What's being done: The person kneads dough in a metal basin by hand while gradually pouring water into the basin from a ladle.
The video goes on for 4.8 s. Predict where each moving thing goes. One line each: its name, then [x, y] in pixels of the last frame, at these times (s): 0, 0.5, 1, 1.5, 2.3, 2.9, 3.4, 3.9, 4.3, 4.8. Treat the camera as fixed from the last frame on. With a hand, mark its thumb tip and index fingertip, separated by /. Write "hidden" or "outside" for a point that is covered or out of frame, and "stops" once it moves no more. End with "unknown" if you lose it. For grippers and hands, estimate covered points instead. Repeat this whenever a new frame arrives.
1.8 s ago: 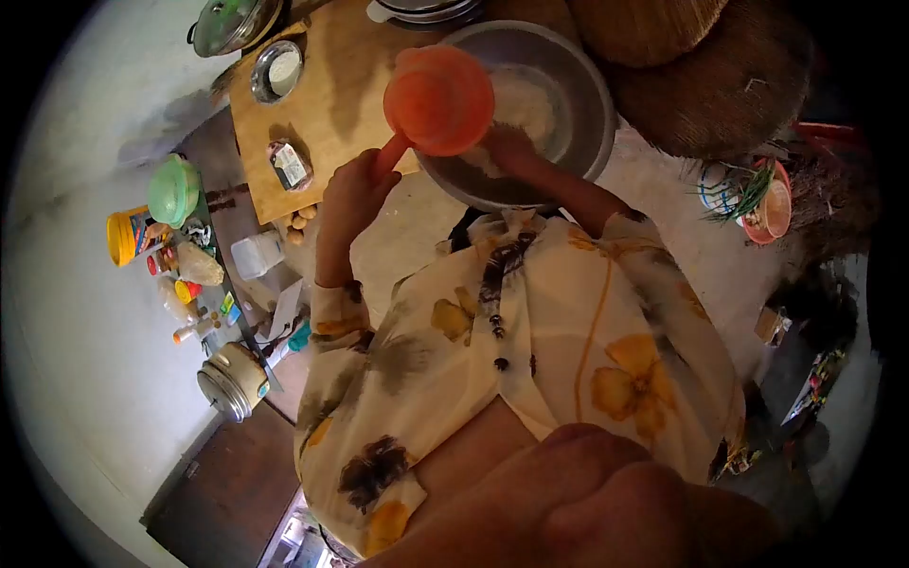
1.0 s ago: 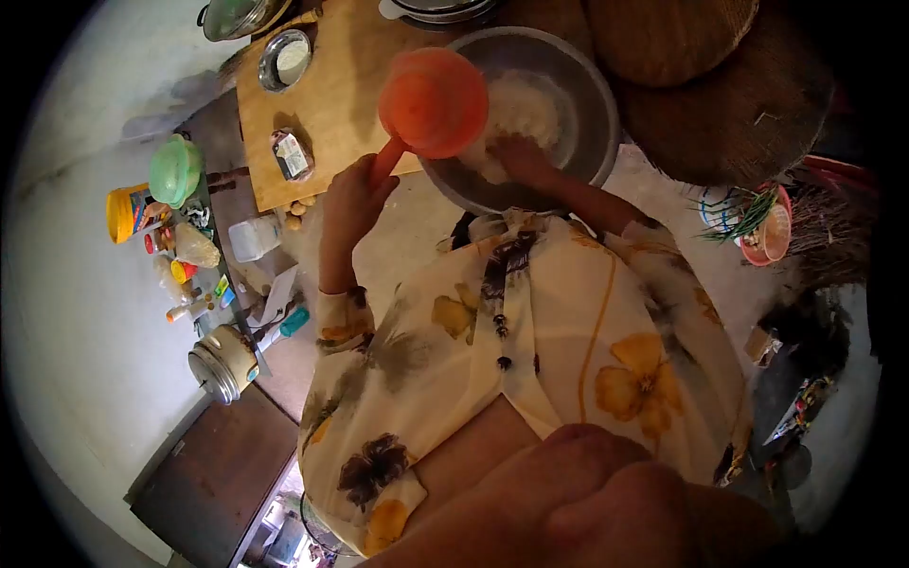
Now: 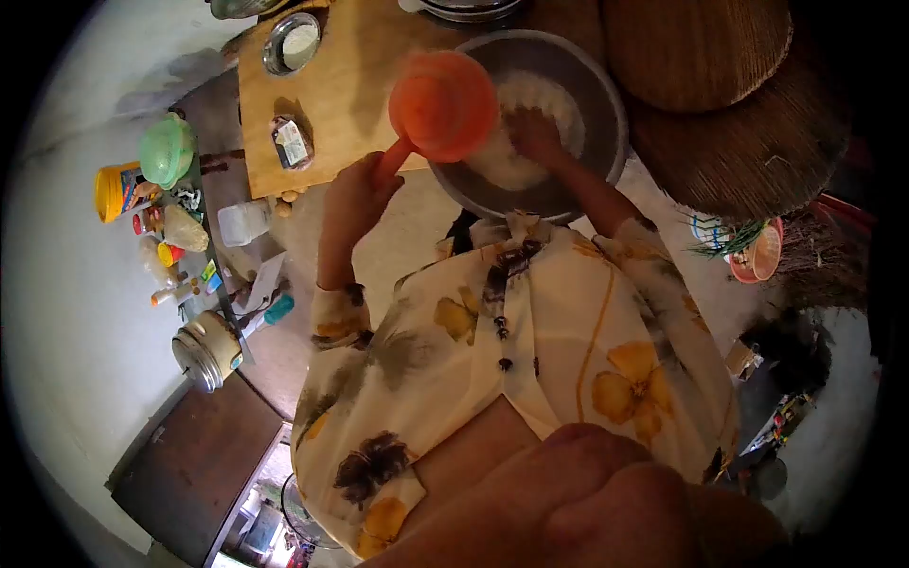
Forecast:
orange plastic ladle: [440, 109] [441, 107] [441, 105] [439, 96] [438, 102] [460, 119] [427, 98] [435, 97] [437, 99] [425, 107]
left hand: [398, 180]/[384, 159] [395, 179]/[382, 161] [397, 177]/[385, 158] [394, 167]/[379, 147] [397, 175]/[384, 158] [403, 176]/[397, 152] [386, 165]/[374, 151] [392, 164]/[394, 167] [389, 168]/[390, 161] [376, 171]/[364, 158]
right hand: [521, 134]/[509, 114] [506, 165]/[489, 153] [519, 164]/[508, 145] [515, 150]/[495, 134] [518, 138]/[511, 122] [530, 151]/[518, 137] [520, 156]/[506, 140] [508, 115]/[493, 91] [493, 133]/[479, 116] [502, 151]/[484, 138]

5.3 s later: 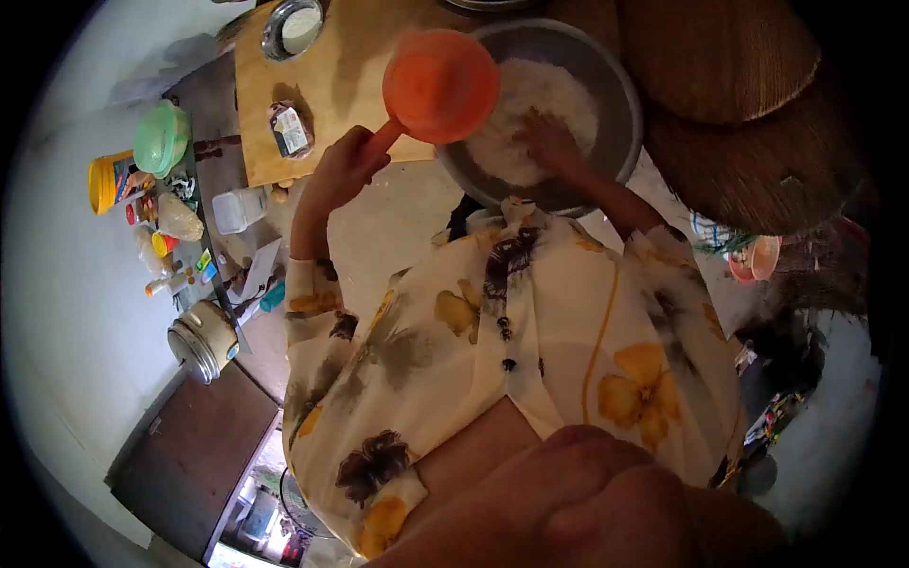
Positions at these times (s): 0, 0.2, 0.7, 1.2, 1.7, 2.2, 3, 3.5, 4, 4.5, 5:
orange plastic ladle: [438, 89] [450, 90] [487, 60] [443, 65] [435, 68] [434, 79] [481, 127] [455, 113] [356, 85] [339, 89] [339, 92]
left hand: [388, 157]/[375, 151] [397, 153]/[386, 143] [442, 111]/[423, 101] [397, 127]/[383, 114] [393, 132]/[372, 117] [393, 152]/[383, 142] [422, 184]/[413, 164] [404, 189]/[404, 175] [354, 151]/[362, 148] [356, 134]/[339, 133] [443, 119]/[431, 111]
right hand: [526, 158]/[510, 143] [523, 154]/[507, 137] [539, 152]/[528, 127] [528, 128]/[513, 110] [500, 143]/[483, 128] [519, 127]/[503, 111] [550, 147]/[536, 131] [541, 170]/[527, 150] [538, 141]/[524, 119] [544, 134]/[535, 107] [511, 121]/[496, 105]

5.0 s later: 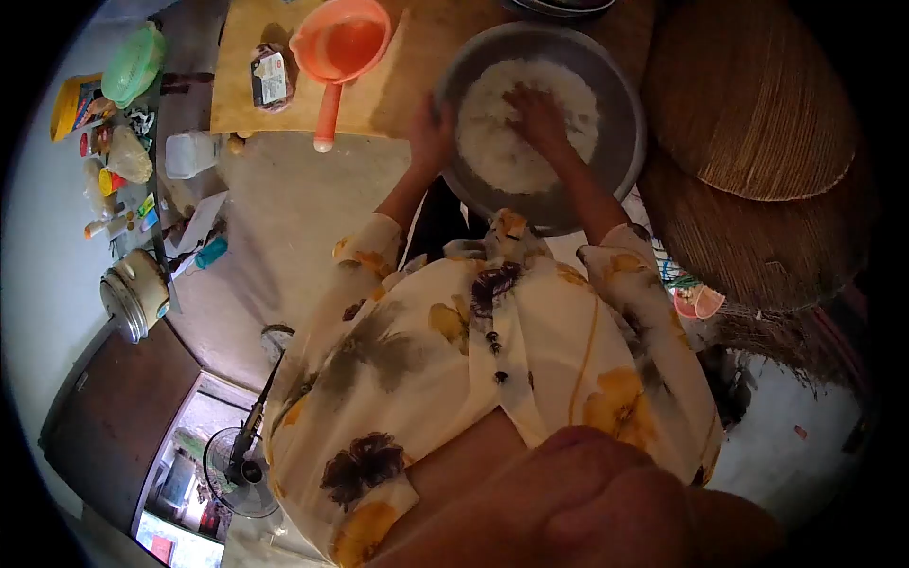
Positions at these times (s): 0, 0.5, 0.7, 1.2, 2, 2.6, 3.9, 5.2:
left hand: [447, 107]/[436, 94] [448, 95]/[439, 83] [447, 92]/[438, 77] [446, 88]/[437, 72] [449, 89]/[441, 75] [450, 89]/[441, 76] [452, 89]/[442, 73] [328, 96]/[310, 97]
right hand: [512, 124]/[502, 104] [516, 150]/[511, 129] [509, 128]/[501, 104] [504, 119]/[504, 98] [517, 132]/[515, 106] [526, 160]/[550, 128] [491, 101]/[491, 80] [508, 171]/[495, 148]

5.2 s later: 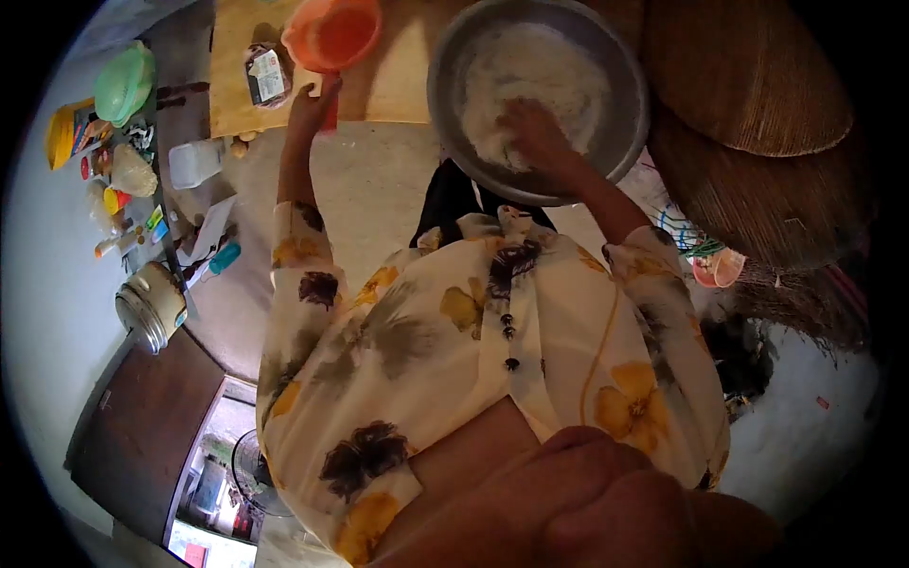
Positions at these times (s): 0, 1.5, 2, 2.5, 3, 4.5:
orange plastic ladle: [332, 38] [358, 39] [349, 37] [349, 45] stops
left hand: [326, 85]/[308, 88] [356, 102]/[358, 103] [375, 73]/[355, 67] [443, 77]/[436, 62] stops
right hand: [517, 144]/[501, 122] [539, 104]/[529, 83] [501, 125]/[484, 109] [504, 124]/[490, 106] [512, 135]/[500, 117] [527, 132]/[511, 118]

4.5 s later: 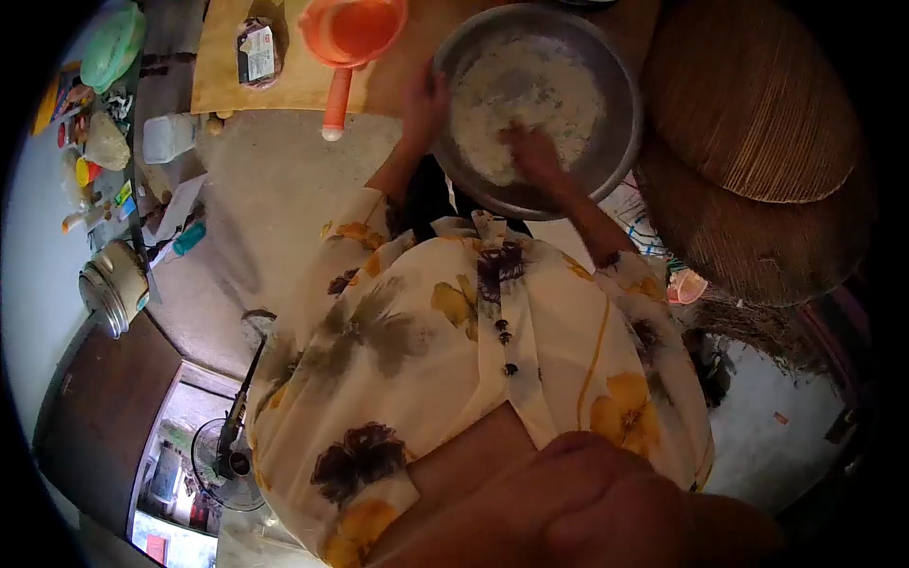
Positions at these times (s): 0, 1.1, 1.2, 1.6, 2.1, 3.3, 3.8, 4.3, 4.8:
crumbly flour dough: [527, 108] [534, 118] [538, 118] [521, 122] [521, 131] [513, 132] [495, 129] [504, 121] [500, 121]
right hand: [516, 142]/[502, 126] [458, 101]/[459, 92] [459, 111]/[452, 98] [511, 69]/[517, 59] [554, 93]/[562, 79] [578, 129]/[581, 131] [508, 136]/[513, 138] [517, 122]/[527, 113] [476, 150]/[472, 128]

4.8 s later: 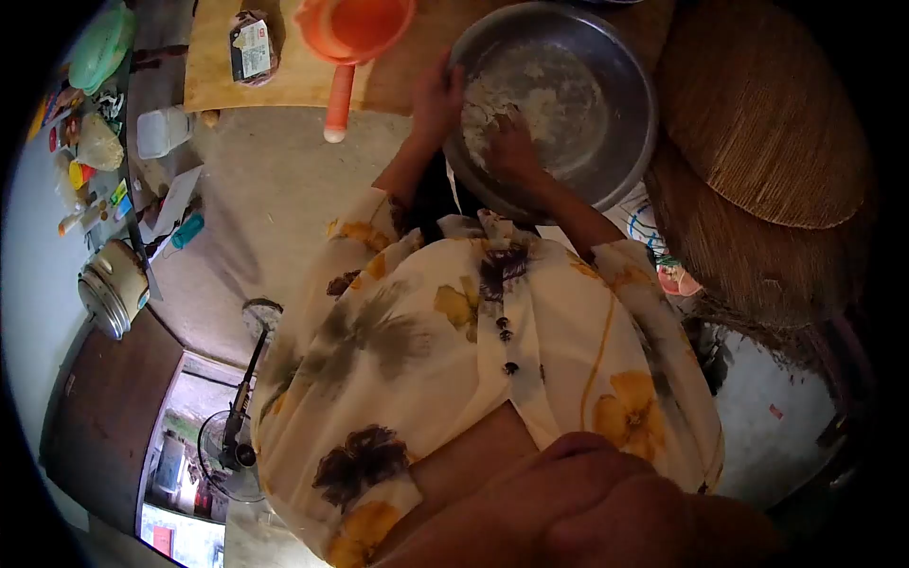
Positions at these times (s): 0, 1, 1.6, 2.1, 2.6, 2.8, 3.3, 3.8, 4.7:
crumbly flour dough: [508, 121] [520, 113] [521, 115] [524, 119] [532, 124] [544, 113] [534, 106] [534, 111] [551, 127]
right hand: [483, 150]/[479, 127] [499, 158]/[493, 139] [522, 105]/[533, 81] [544, 89]/[558, 75] [474, 104]/[473, 89] [471, 145]/[472, 134] [524, 67]/[537, 65] [511, 68]/[510, 55] [496, 111]/[507, 101]

